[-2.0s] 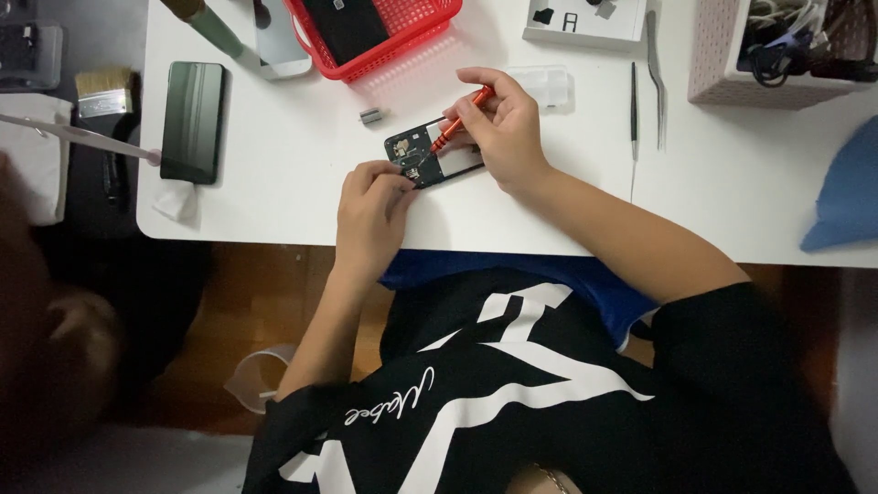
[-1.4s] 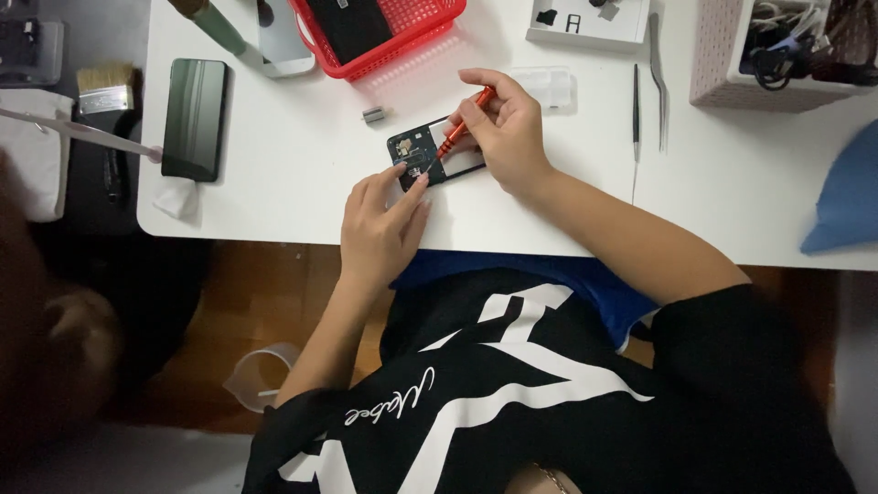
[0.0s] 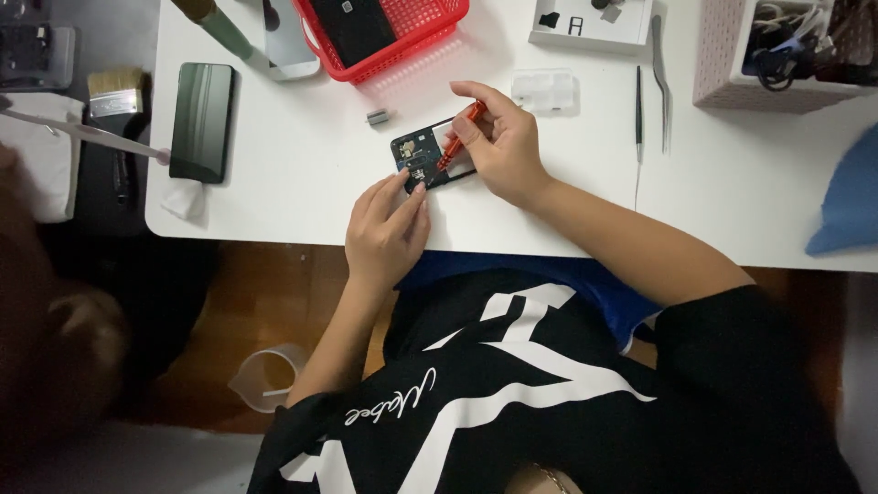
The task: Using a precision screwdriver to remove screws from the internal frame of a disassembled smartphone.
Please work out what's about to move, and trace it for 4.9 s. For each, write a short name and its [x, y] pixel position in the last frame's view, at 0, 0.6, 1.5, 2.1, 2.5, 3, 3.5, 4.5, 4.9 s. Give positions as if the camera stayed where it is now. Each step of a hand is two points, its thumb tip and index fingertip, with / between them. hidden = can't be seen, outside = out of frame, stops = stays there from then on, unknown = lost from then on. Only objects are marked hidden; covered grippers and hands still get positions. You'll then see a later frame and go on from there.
red precision screwdriver: [460, 136] [446, 143] [422, 154] [416, 160] [521, 80] outside outside stops
disassembled smartphone: [454, 147] [461, 141] [458, 137] [463, 137] [463, 138] [496, 151] [513, 149] stops
left hand: [424, 201]/[423, 188] [425, 204]/[425, 185] [421, 202]/[424, 188] [421, 202]/[424, 188] [424, 201]/[425, 187] [449, 199]/[451, 185] [471, 211]/[469, 187] [473, 213]/[467, 190] [475, 217]/[468, 192]
right hand: [455, 119]/[453, 88] [427, 180]/[395, 153] [413, 177]/[394, 149] [422, 165]/[392, 121] [421, 172]/[393, 134] outside/[651, 9] [612, 13]/[626, 10] [615, 25]/[621, 22] [599, 27]/[615, 13]

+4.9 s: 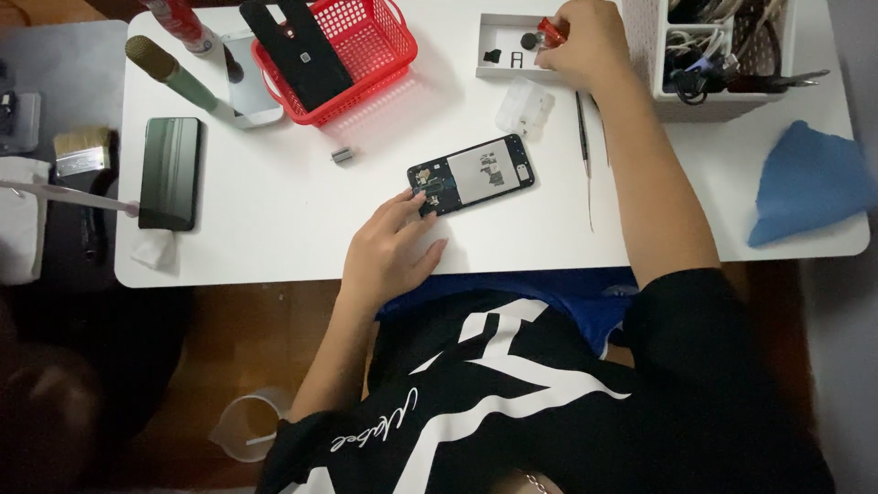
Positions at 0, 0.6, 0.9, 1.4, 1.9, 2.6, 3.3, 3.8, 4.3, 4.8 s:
red precision screwdriver: [551, 30] [500, 75] [473, 131] [446, 167] [444, 177] [439, 185] [437, 189] [478, 123] [549, 66] [536, 78]
left hand: [442, 241]/[433, 218] [441, 240]/[431, 219] [437, 236]/[432, 215] [427, 223]/[424, 212] [428, 221]/[424, 213] [429, 221]/[423, 215] [429, 220]/[423, 219] [430, 226]/[429, 203] [434, 221]/[433, 198] [432, 219]/[435, 197]
right hand: [540, 60]/[552, 48] [487, 96]/[472, 97] [457, 145]/[460, 146] [432, 181]/[436, 178] [436, 187]/[439, 189] [435, 189]/[435, 191] [437, 195]/[441, 187] [451, 117]/[461, 132] [542, 31]/[556, 39] [527, 65]/[540, 58]

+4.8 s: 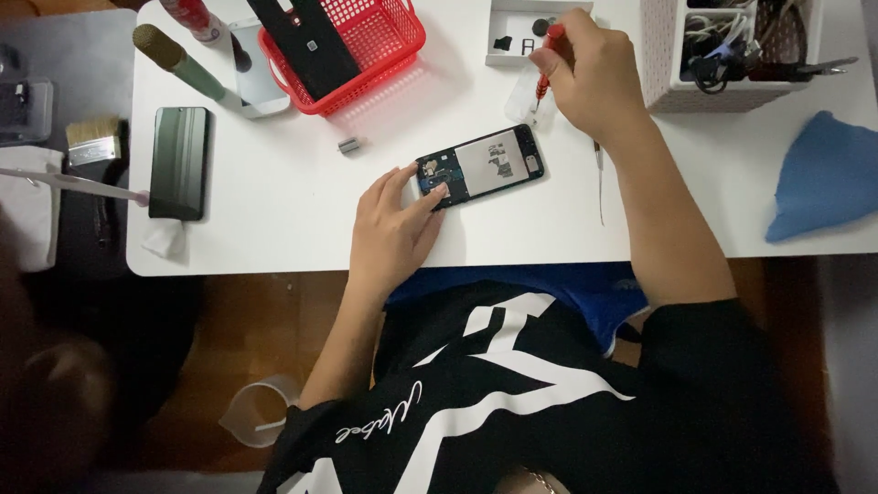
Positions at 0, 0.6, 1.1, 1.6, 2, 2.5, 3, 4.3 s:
red precision screwdriver: [547, 66] [544, 73] [548, 71] [550, 71] [527, 88] [504, 122] [511, 117] [599, 307]
left hand: [438, 211]/[441, 189] [437, 210]/[439, 189] [438, 210]/[440, 189] [439, 209]/[440, 188] [447, 203]/[447, 188] [469, 171]/[472, 170] [507, 244]/[508, 224] [541, 327]/[550, 312]
right hand: [537, 53]/[552, 46] [533, 58]/[548, 55] [537, 51]/[547, 43] [546, 49]/[552, 43] [525, 50]/[535, 61] [508, 99]/[511, 92] [506, 88]/[514, 92] [586, 303]/[586, 293]

